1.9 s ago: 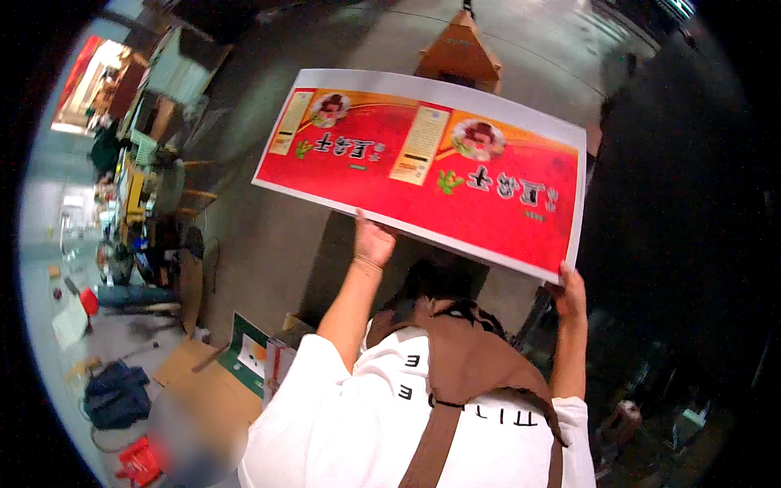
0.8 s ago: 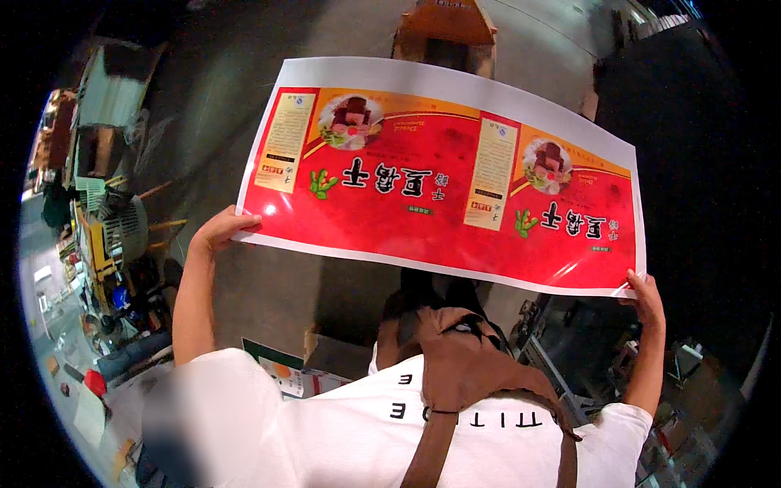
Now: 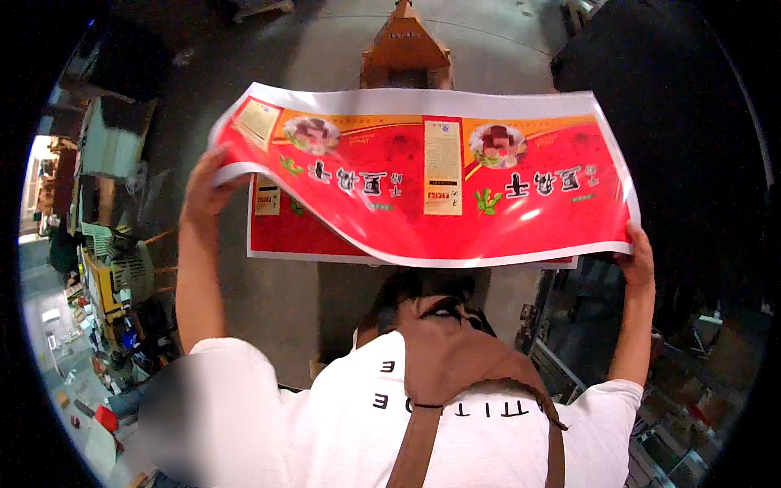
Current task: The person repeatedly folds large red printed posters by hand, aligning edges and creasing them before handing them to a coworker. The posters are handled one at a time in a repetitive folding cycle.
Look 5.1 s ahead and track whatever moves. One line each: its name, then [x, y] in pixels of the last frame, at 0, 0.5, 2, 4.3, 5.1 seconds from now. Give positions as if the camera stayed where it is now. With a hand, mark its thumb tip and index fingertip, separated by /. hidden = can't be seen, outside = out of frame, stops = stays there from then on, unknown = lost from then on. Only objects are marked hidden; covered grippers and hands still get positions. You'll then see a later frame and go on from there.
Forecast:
bundle of red printed posters: [433, 176] [375, 212] [530, 298] hidden hidden
left hand: [220, 154]/[238, 152] [224, 237]/[235, 227] [548, 313]/[531, 276] [411, 202]/[420, 170] [411, 208]/[414, 171]
right hand: [630, 219]/[619, 215] [611, 238]/[605, 229] [565, 303]/[563, 294] [511, 195]/[513, 195] [503, 183]/[508, 185]

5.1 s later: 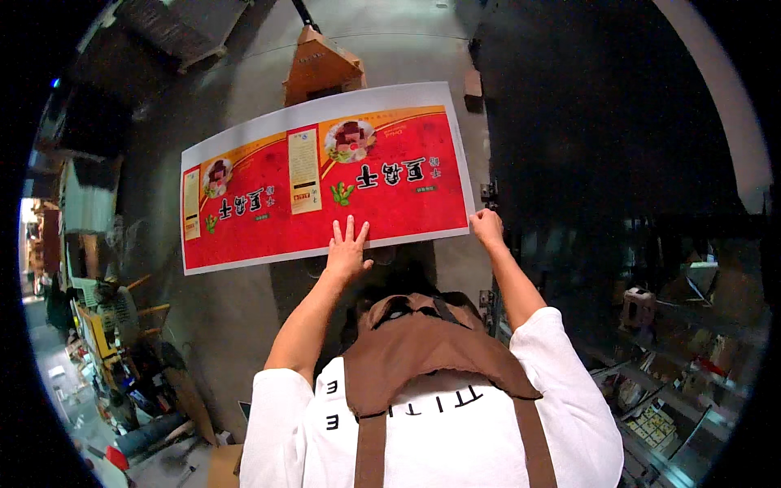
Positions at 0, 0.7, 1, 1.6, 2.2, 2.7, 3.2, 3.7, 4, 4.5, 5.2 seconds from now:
bundle of red printed posters: [307, 178] [307, 178] [307, 178] [297, 175] [298, 189] [300, 189] [303, 188] [278, 189] [288, 235] [254, 249] [381, 360]
left hand: [370, 264]/[367, 222] [371, 263]/[367, 222] [373, 262]/[367, 224] [271, 276]/[301, 253] [189, 274]/[196, 275] [186, 261]/[193, 264] [185, 198]/[195, 202] [98, 252]/[103, 236] [131, 260]/[136, 243] [91, 162]/[104, 147] [335, 461]/[306, 421]
right hand: [471, 215]/[477, 215] [470, 216]/[478, 217] [474, 210]/[480, 212] [492, 198]/[486, 194] [507, 203]/[505, 210] [495, 204]/[497, 211] [430, 149]/[436, 163] [582, 211]/[563, 200] [502, 283]/[486, 271] [303, 174]/[320, 180] [424, 457]/[427, 447]

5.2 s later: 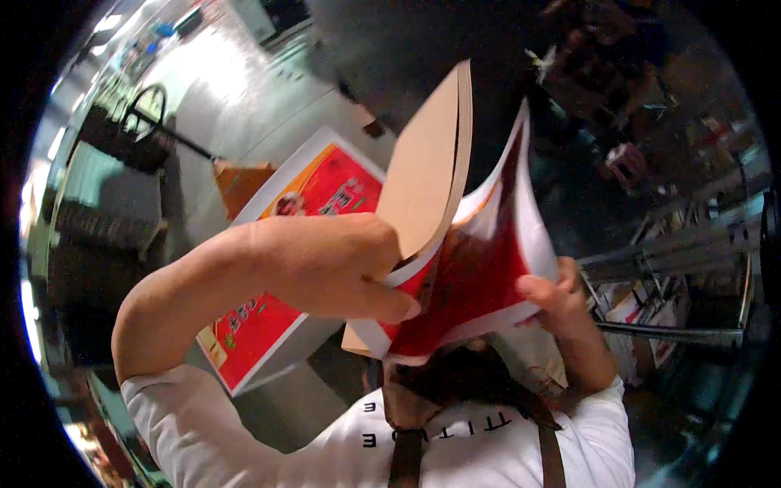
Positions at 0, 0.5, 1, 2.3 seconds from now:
bundle of red printed posters: [433, 293] [540, 238] [573, 136] hidden
left hand: [407, 307]/[351, 286] [585, 182]/[561, 175] [594, 92]/[584, 97] [352, 287]/[335, 258]
right hand: [518, 284]/[513, 277] [604, 178]/[596, 183] [618, 120]/[614, 128] [420, 210]/[422, 205]

